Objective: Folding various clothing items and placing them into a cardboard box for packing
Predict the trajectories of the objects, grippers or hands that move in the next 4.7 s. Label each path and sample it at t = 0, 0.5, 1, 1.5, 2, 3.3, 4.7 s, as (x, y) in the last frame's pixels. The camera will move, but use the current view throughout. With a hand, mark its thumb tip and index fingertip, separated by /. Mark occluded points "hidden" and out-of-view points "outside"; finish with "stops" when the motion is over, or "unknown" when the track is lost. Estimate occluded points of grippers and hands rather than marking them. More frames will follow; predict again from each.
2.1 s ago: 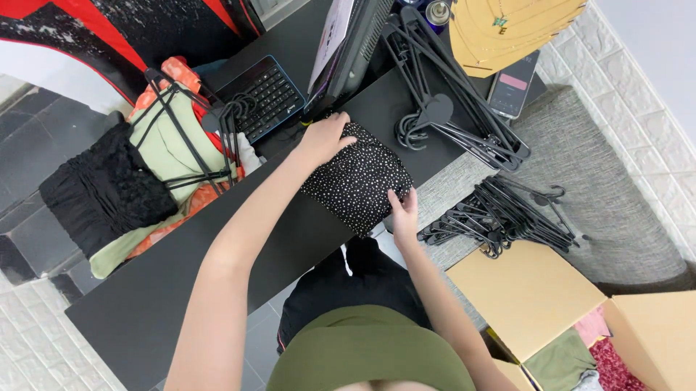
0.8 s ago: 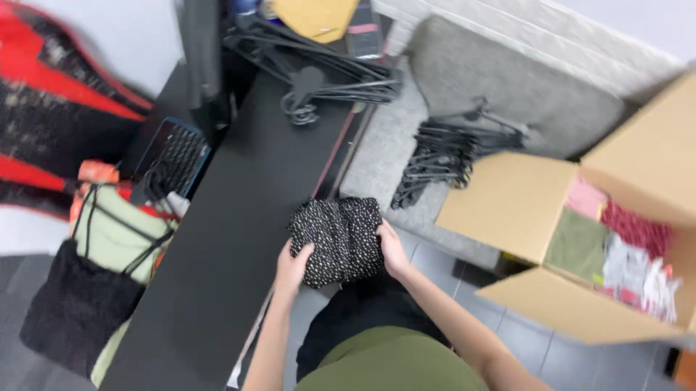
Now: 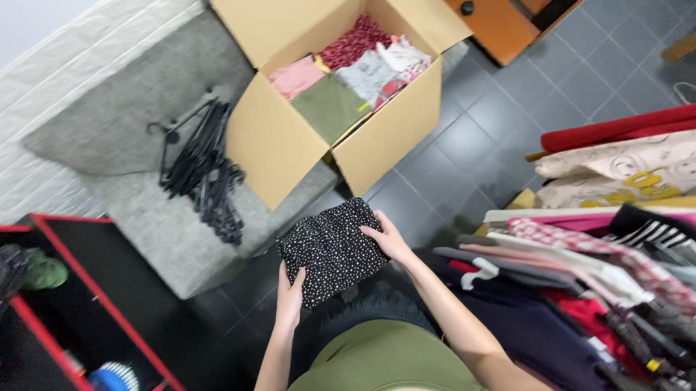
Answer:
black polka-dot garment: (332, 252) (416, 159) (411, 57) (363, 12) (333, 34) (327, 36) hidden
left hand: (301, 268)/(288, 254) (377, 184)/(360, 180) (381, 102)/(368, 103) (341, 46)/(332, 60) (313, 70)/(308, 74) (393, 216)/(388, 215) outside
right hand: (361, 228)/(362, 220) (436, 163)/(431, 152) (433, 83)/(427, 75) (385, 33)/(382, 24) (352, 40)/(350, 36) (355, 123)/(352, 124) outside

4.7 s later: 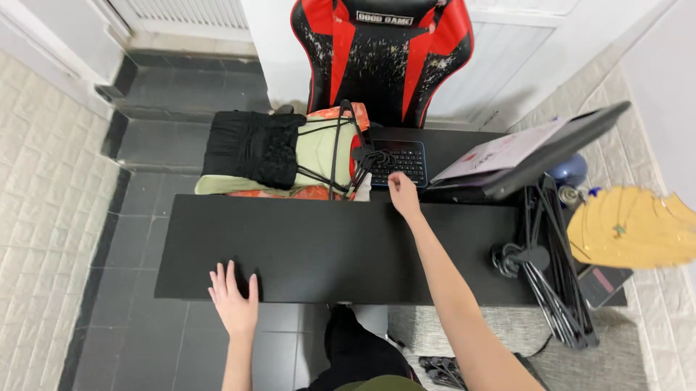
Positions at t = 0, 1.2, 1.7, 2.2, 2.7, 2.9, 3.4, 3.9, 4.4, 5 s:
black strappy dress: (252, 149) (238, 129) (145, 154) (11, 384) outside outside outside outside (300, 377) (392, 347)
black plastic hanger: (348, 152) (312, 104) (94, 110) outside outside outside (56, 313) outside (315, 333) (563, 264)
left hand: (253, 278)/(230, 262) (257, 264)/(233, 250) (226, 320)/(212, 307) outside outside outside outside outside (269, 387)/(282, 365) (388, 376)/(389, 366)
right hand: (390, 180)/(388, 178) (341, 87)/(343, 103) (44, 80)/(83, 91) outside outside outside (131, 300)/(121, 318) (213, 373)/(209, 372) outside/(318, 370) (548, 299)/(597, 303)

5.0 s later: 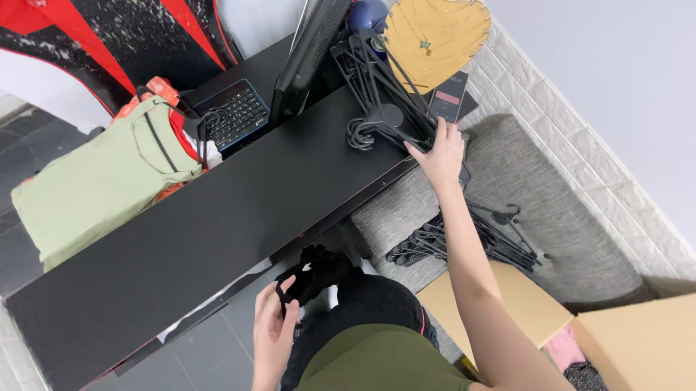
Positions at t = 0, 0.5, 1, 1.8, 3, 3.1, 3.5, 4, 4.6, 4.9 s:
black strappy dress: (315, 274) (322, 253) (311, 272) (273, 367) outside outside outside outside outside outside
left hand: (293, 303)/(294, 295) (304, 283)/(305, 261) (272, 314)/(273, 277) (235, 330)/(265, 304) outside outside outside outside outside/(137, 381) (162, 374)/(150, 358)
right hand: (406, 143)/(439, 119) (390, 141)/(426, 109) (333, 280)/(312, 232) outside outside outside (279, 362)/(265, 326) (261, 362)/(242, 333) outside/(182, 371) outside/(178, 377)

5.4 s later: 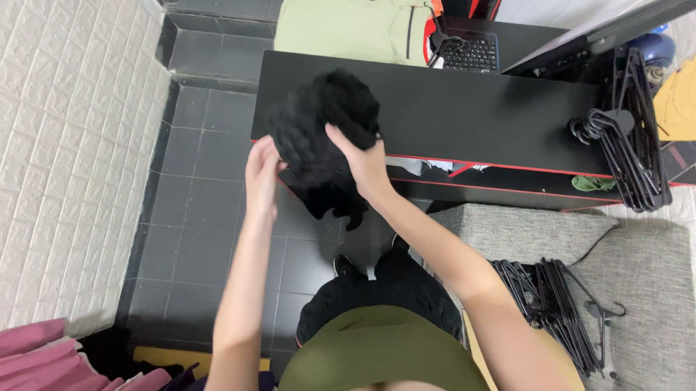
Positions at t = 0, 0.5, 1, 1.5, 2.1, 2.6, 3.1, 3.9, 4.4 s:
black strappy dress: (324, 136) (401, 42) (436, 113) (424, 120) (413, 119) (458, 111) (462, 114) (432, 98) (427, 105)
left hand: (277, 143)/(276, 134) (265, 133)/(300, 96) (294, 92)/(301, 90) (296, 105)/(284, 117) (290, 94)/(281, 98) (428, 85)/(420, 79) (440, 100)/(439, 79) (394, 91)/(408, 95) (393, 102)/(391, 96)
right hand: (317, 125)/(340, 111) outside (547, 106)/(538, 110) (542, 131)/(536, 134) (531, 130)/(530, 134) (514, 129)/(520, 135) (514, 131)/(520, 133) (441, 113)/(446, 85) (426, 141)/(423, 113)

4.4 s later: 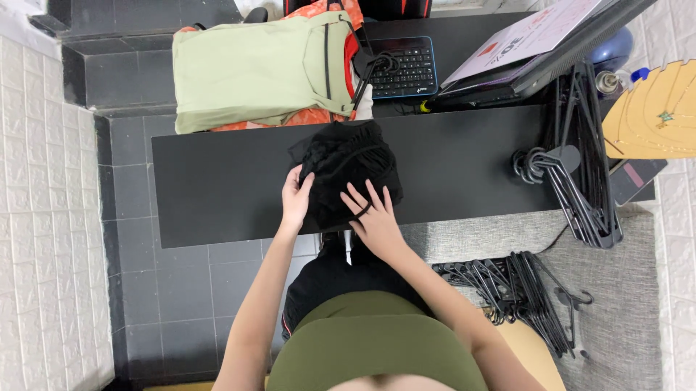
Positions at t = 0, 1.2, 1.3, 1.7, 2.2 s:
black strappy dress: (348, 174) (399, 221) (406, 242) (419, 358) outside
left hand: (312, 172)/(310, 164) (388, 244)/(367, 207) (393, 269)/(378, 219) (393, 366)/(414, 319) outside
right hand: (352, 219)/(340, 195) (448, 235)/(417, 226) (439, 266)/(416, 257) (424, 379)/(423, 363) outside

